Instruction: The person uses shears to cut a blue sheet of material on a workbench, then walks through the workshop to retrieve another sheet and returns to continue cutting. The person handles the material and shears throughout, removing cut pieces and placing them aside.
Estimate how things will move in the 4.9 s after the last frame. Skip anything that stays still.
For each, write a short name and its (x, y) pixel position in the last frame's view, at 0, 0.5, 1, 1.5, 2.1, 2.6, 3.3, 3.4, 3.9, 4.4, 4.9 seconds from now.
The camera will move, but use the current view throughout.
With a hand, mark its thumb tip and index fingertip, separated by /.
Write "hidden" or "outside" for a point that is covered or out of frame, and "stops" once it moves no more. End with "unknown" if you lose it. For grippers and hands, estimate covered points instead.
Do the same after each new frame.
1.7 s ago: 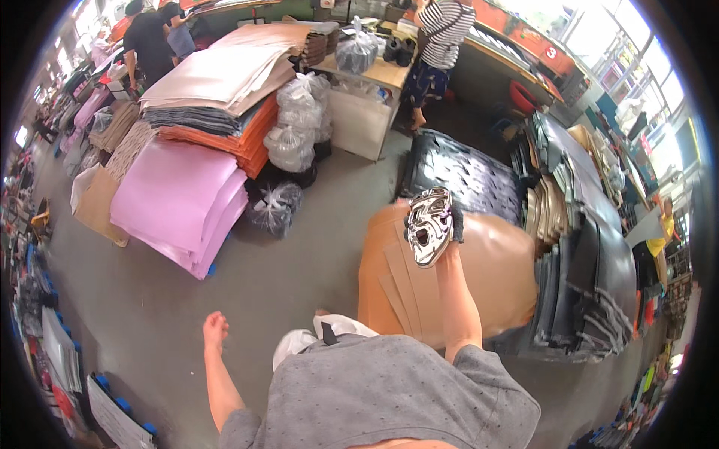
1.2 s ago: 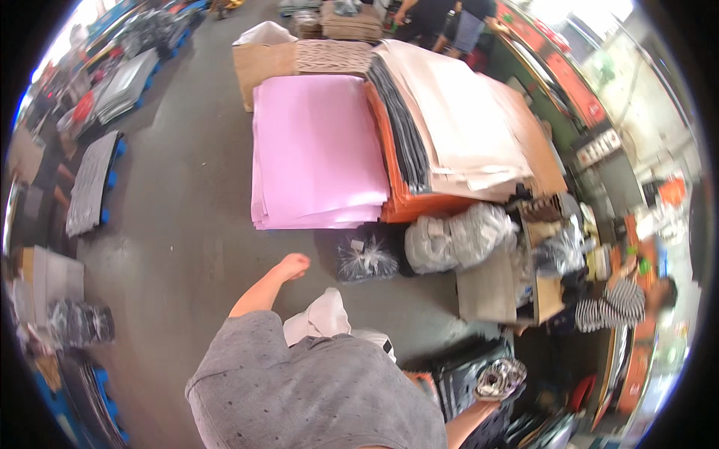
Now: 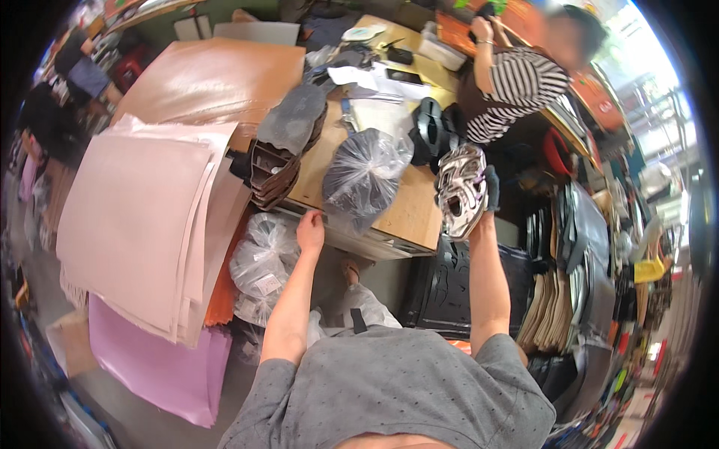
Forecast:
metal cutting die with orange back: (462, 190) (383, 101) (314, 93) (320, 82) (327, 78) (327, 78) hidden hidden hidden hidden hidden
left hand: (316, 217)/(317, 212) (317, 204)/(317, 197) (315, 211)/(314, 202) (312, 213)/(313, 205) (312, 194)/(312, 188) (293, 211)/(293, 202) (374, 430)/(375, 427) (378, 435)/(379, 432) (415, 434)/(413, 432) outside (517, 440)/(516, 440)
right hand: (486, 165)/(460, 158) (371, 81)/(365, 84) (306, 96)/(308, 80) (309, 85)/(312, 69) (474, 229)/(470, 226) (378, 420)/(372, 422) outside outside outside outside outside

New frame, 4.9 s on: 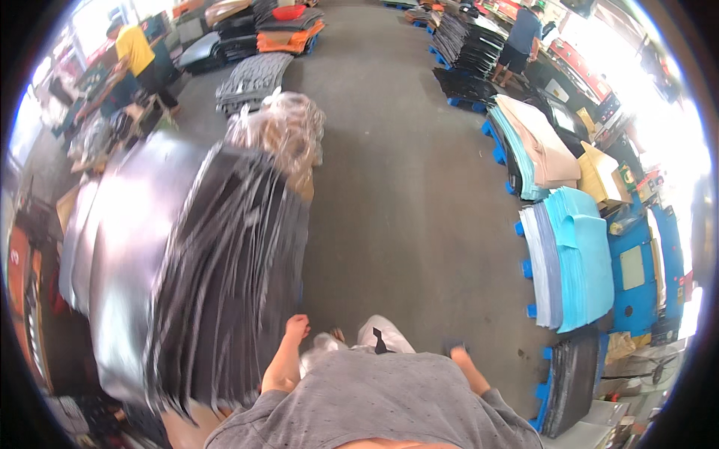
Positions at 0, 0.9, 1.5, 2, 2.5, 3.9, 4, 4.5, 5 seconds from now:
left hand: (307, 320)/(308, 318) (330, 97)/(329, 98) (325, 78)/(326, 78) (345, 24)/(344, 24) (330, 26)/(330, 27) outside outside/(312, 1) (298, 1)/(297, 2) outside
right hand: (436, 332)/(440, 331) (440, 149)/(440, 154) (393, 38)/(393, 42) (403, 48)/(405, 52) (372, 13)/(372, 15) outside/(351, 0) outside outside outside

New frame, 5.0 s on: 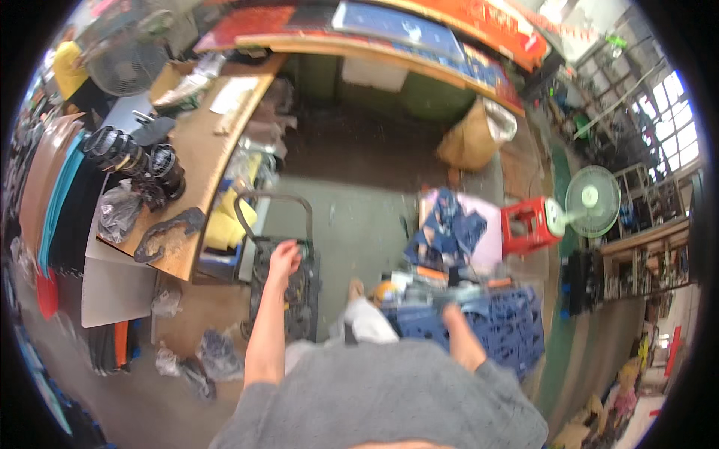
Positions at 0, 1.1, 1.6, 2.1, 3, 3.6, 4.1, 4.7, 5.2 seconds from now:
large blue sheet with cutouts: (399, 30) (399, 30) (389, 33) (393, 44) stops
blue perforated shoe-upper cutout: hidden (358, 18) (358, 18) (388, 9) (383, 19) (416, 18) (402, 17) (314, 13) (300, 28)
left hand: (295, 248)/(296, 243) (343, 33)/(340, 37) (347, 32)/(347, 36) (355, 42)/(351, 44) (394, 15)/(388, 9) (359, 22)/(357, 20) (375, 19)/(375, 16) (309, 21)/(299, 24) (306, 25)/(306, 24)
right hand: (438, 301)/(433, 303) (378, 31)/(380, 26) (359, 27)/(360, 20) (403, 4)/(396, 6) (394, 20)/(388, 23) (440, 9)/(435, 11) (421, 10)/(421, 12) (335, 6)/(331, 1) (338, 24)/(334, 21)

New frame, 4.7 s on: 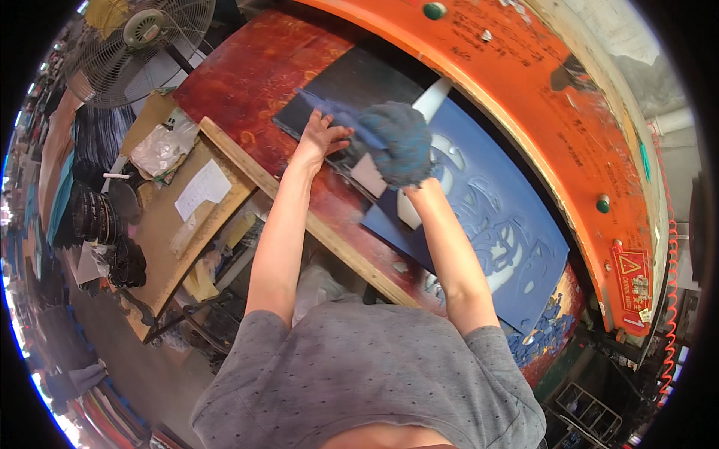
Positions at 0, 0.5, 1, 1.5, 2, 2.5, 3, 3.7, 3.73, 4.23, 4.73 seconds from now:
blue perforated shoe-upper cutout: (340, 117) (305, 134) stops
blue perforated shoe-upper cutout: (500, 251) (500, 251) (500, 247) (509, 254) (476, 258) (483, 263) (497, 266) (498, 261) (498, 260) (499, 252) (509, 255)
left hand: (332, 124)/(322, 110) (307, 147)/(313, 139) (433, 270)/(434, 278) (515, 214)/(505, 214) (514, 221)/(514, 213) (517, 226)/(515, 224) (526, 221)/(520, 227) (524, 234)/(521, 231) (524, 232)/(521, 229) (526, 225)/(526, 225) (523, 225)/(528, 225)
right hand: (369, 142)/(365, 127) (348, 199)/(349, 180) (462, 270)/(484, 247) (492, 290)/(500, 274) (525, 230)/(532, 219) (521, 226)/(524, 218) (525, 297)/(519, 300) (532, 234)/(530, 232) (532, 233)/(531, 231) (532, 228)/(532, 233) (548, 247)/(544, 248)

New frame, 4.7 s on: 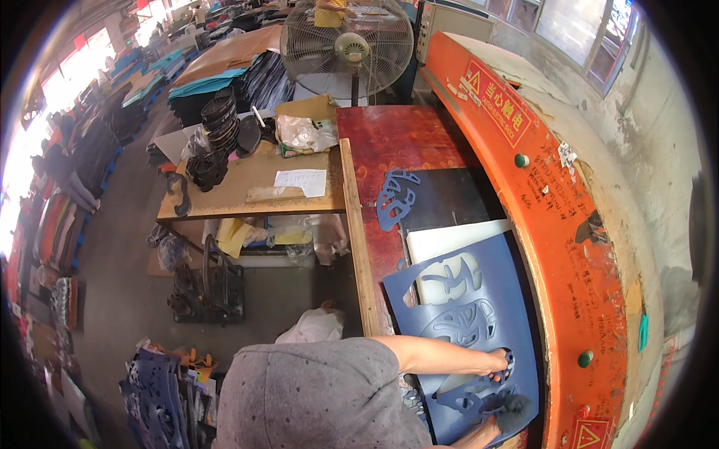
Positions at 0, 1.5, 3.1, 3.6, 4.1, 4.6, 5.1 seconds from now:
blue perforated shoe-upper cutout: (477, 392) (460, 377) (459, 370) stops
teal-handled shears: (644, 330) hidden hidden (482, 428) (465, 396) stops
left hand: (505, 370)/(510, 372) (500, 379)/(497, 378) (494, 371)/(488, 374) stops
right hand: (516, 400)/(512, 399) (483, 383)/(480, 389) (645, 336)/(657, 318) (490, 435)/(485, 421) (468, 400)/(458, 388) (461, 402)/(452, 390) (455, 387)/(456, 384)

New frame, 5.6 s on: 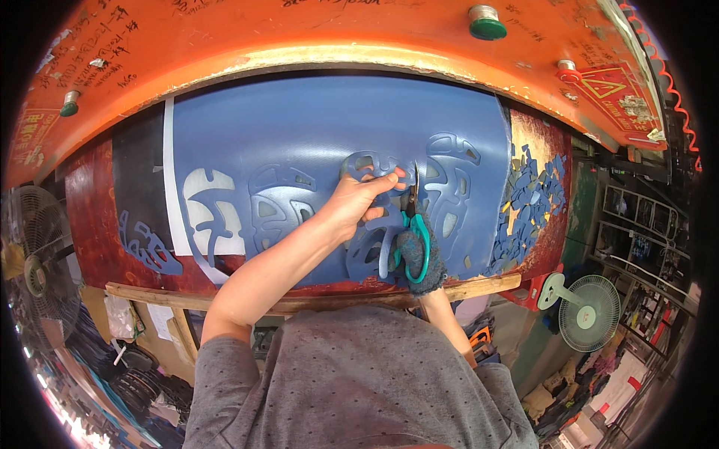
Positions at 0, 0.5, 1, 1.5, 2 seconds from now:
teal-handled shears: (415, 227) (438, 221) (435, 217) (440, 212) (442, 210)
right hand: (398, 238)/(397, 216) (444, 215)/(419, 206) (438, 222)/(418, 206) (448, 230)/(430, 198) (448, 235)/(432, 196)

